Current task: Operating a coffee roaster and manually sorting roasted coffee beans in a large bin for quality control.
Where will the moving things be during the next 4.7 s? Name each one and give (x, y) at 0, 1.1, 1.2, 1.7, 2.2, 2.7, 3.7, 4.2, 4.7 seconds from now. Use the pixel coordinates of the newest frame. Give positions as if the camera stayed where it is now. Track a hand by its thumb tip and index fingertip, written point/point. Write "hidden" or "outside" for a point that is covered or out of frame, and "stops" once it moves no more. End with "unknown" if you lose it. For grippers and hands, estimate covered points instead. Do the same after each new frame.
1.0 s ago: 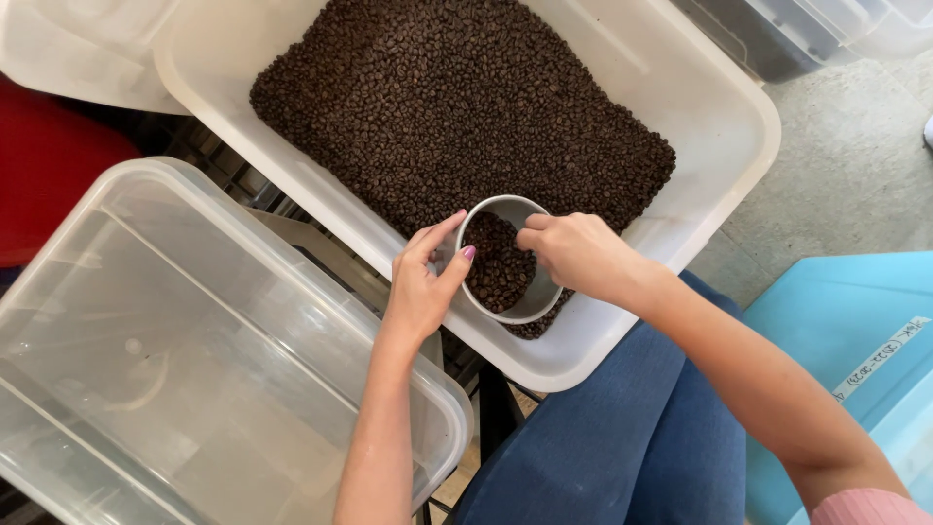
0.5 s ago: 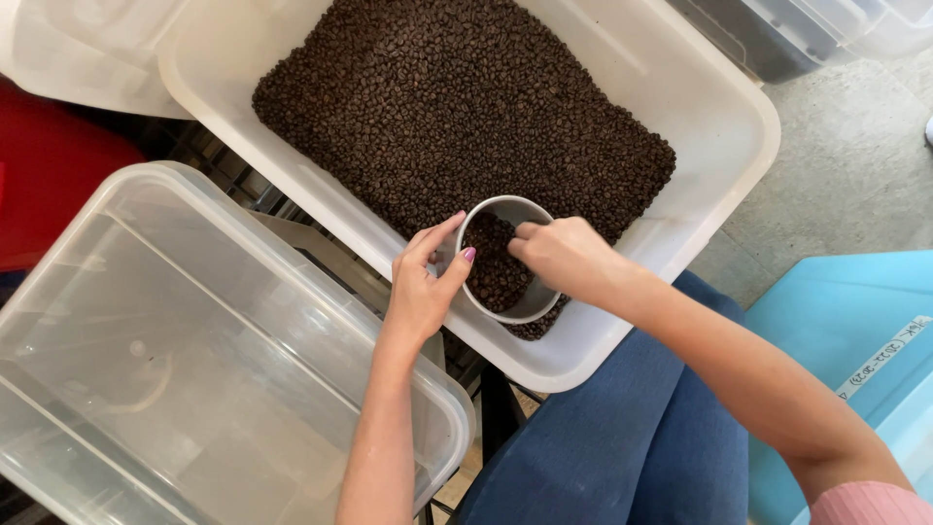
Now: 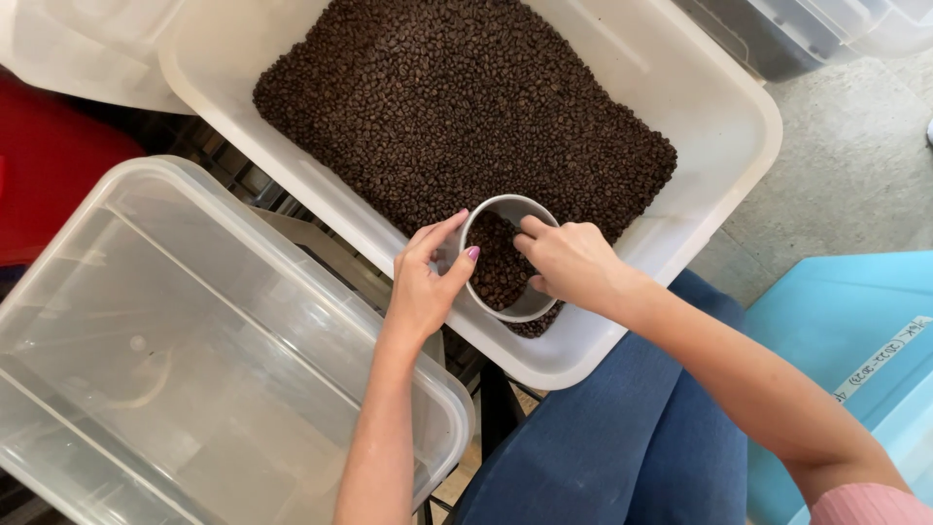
small round metal cup of coffee beans: (512, 258) (513, 257) (515, 259) (515, 259) (516, 262) (517, 277) (515, 267) (517, 261) (508, 255)
right hand: (538, 276)/(528, 248) (543, 268)/(532, 235) (537, 269)/(528, 235) (549, 261)/(548, 254) (545, 244)/(533, 230) (513, 244)/(494, 235) (509, 249)/(503, 240) (521, 263)/(523, 254) (556, 240)/(554, 234)

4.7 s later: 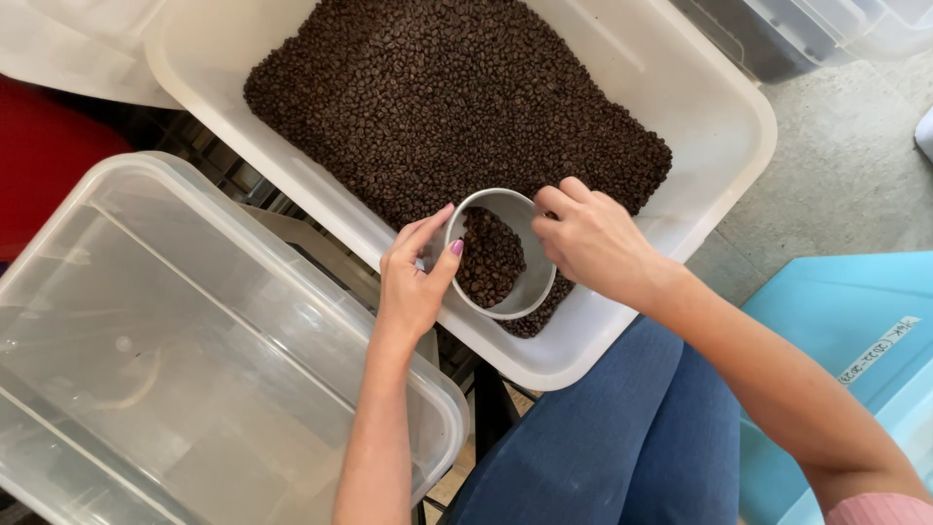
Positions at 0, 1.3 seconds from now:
right hand: (549, 239)/(547, 233) (526, 252)/(524, 253)

